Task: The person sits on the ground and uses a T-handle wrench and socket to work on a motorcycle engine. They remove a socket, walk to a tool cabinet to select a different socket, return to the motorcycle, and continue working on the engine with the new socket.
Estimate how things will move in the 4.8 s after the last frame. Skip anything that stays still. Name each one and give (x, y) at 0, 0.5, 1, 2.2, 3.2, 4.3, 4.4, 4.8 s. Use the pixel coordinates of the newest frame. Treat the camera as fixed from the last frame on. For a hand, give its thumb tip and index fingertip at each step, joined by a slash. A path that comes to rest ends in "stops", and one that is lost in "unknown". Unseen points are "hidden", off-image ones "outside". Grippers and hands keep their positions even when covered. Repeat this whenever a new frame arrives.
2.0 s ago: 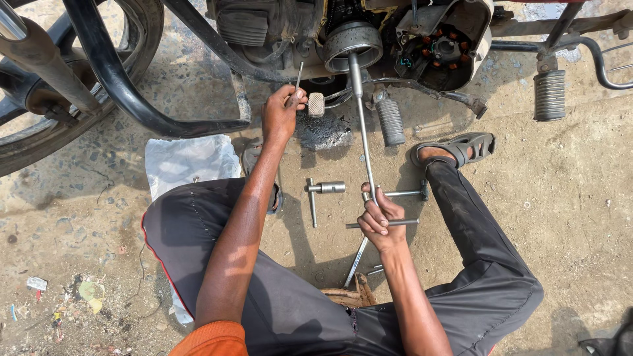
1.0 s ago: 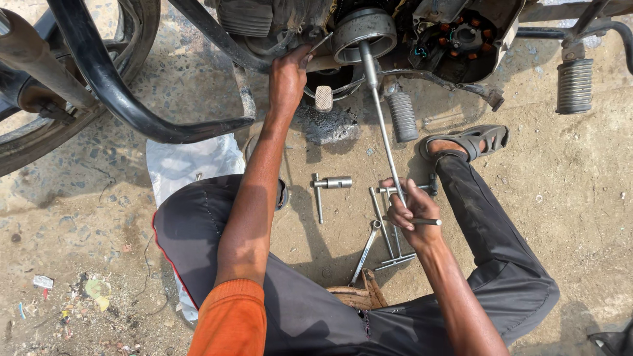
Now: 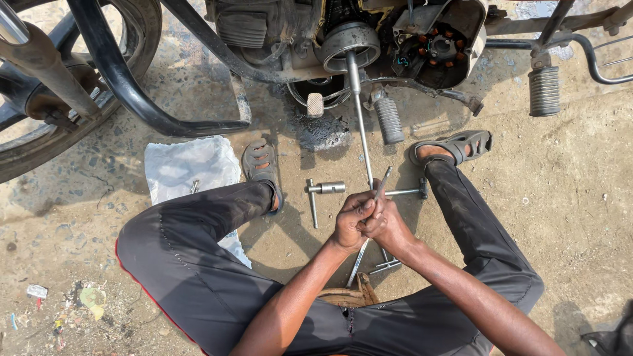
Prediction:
thin metal rod: (382, 185) (350, 168) (362, 153) (303, 57) hidden hidden hidden hidden
round metal flywheel rotor: (350, 46) (346, 46) (351, 49) (347, 64) stops
left hand: (367, 201)/(373, 217) (348, 179)/(355, 190) (362, 167)/(368, 179) (300, 63)/(304, 55) (300, 66)/(307, 51) (301, 71)/(305, 53) (303, 70)/(307, 56) (294, 69)/(307, 50)
right hand: (362, 220)/(370, 213) (377, 219)/(387, 171) (394, 207)/(378, 193) (383, 201)/(370, 181) (374, 202)/(370, 184) (364, 201)/(364, 184) (365, 202)/(364, 185) (371, 203)/(367, 184)

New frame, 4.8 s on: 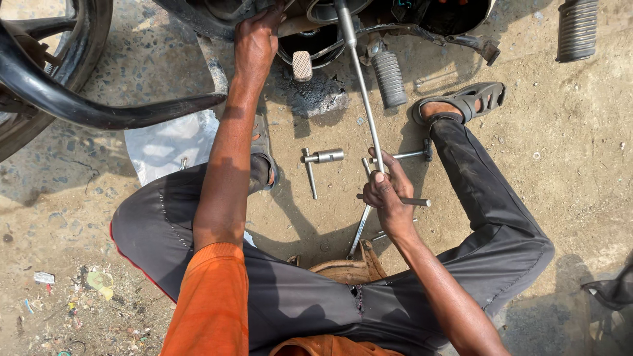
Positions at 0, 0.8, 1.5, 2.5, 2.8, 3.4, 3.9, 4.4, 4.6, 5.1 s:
long T-handle socket wrench: (365, 101) (377, 95) (362, 94) (364, 95) (364, 95) (362, 104) (362, 115) (355, 113) (339, 106) (315, 102)
right hand: (376, 174)/(371, 153) (389, 179)/(392, 155) (377, 176)/(380, 153) (372, 170)/(376, 147) (373, 188)/(386, 142) (371, 188)/(383, 144) (372, 203)/(375, 151) (377, 203)/(378, 206) (376, 209)/(370, 210) (374, 218)/(377, 223)

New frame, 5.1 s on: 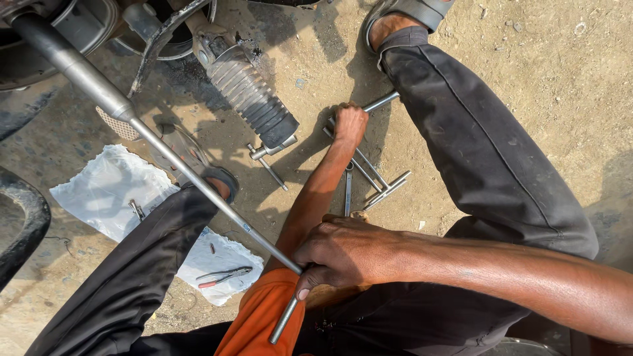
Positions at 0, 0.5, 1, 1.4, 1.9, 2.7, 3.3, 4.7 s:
long T-handle socket wrench: (173, 158) (195, 151) (223, 146) (213, 133) (232, 148) (217, 143) (202, 151) (195, 143)
thick L-shaped socket handle: (377, 104) (320, 144) (332, 170) (241, 268) outside outside (231, 355) (236, 314)
small T-handle wrench: (364, 160) (297, 205) stops
left hand: (355, 114)/(351, 112) (323, 154)/(326, 138) (332, 182)/(320, 178) (241, 295)/(243, 282) outside outside outside/(209, 335) (231, 334)/(219, 340)
right hand: (301, 302)/(319, 281) (303, 289)/(303, 273) (306, 275)/(308, 257) (304, 249)/(314, 236) (301, 238)/(311, 228) (295, 239)/(308, 228) (294, 257)/(298, 238) (289, 269)/(323, 244)

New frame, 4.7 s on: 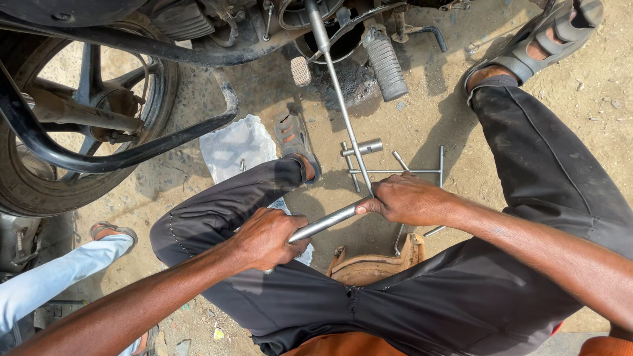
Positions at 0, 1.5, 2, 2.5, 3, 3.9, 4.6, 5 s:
long T-handle socket wrench: (338, 94) (354, 76) (358, 71) (401, 158) (374, 193) hidden hidden hidden
thick L-shaped socket handle: (312, 228) (300, 232) (336, 184) (371, 157) (368, 155) hidden hidden hidden
left hand: (302, 242)/(292, 243) (287, 251)/(275, 244) (330, 194)/(326, 187) (373, 172)/(371, 169) (386, 165)/(388, 153) (559, 188)/(595, 144) unknown
right hand: (361, 213)/(392, 212) (372, 163)/(394, 179) (377, 156)/(391, 173) (400, 193)/(408, 197) (377, 220)/(387, 190) outside unknown

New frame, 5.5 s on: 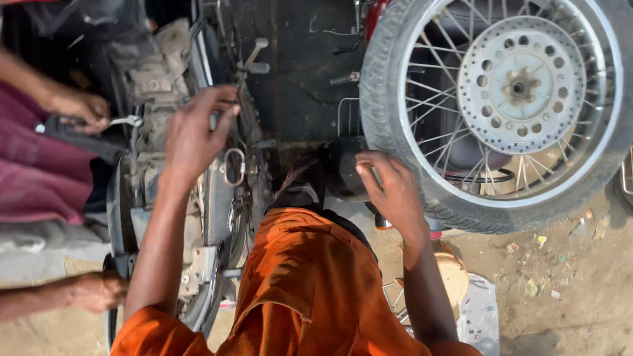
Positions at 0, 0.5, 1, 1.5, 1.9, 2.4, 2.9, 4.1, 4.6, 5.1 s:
left hand: (237, 109)/(233, 93) outside outside outside outside outside outside outside outside outside
right hand: (359, 167)/(361, 157) outside (470, 5)/(510, 5) outside outside outside outside outside outside outside

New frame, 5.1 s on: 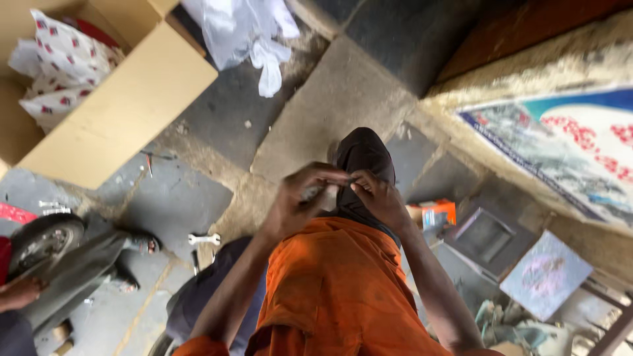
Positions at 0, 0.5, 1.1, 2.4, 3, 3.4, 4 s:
left hand: (332, 191)/(340, 184) outside outside outside outside outside outside
right hand: (354, 186)/(356, 176) outside outside unknown

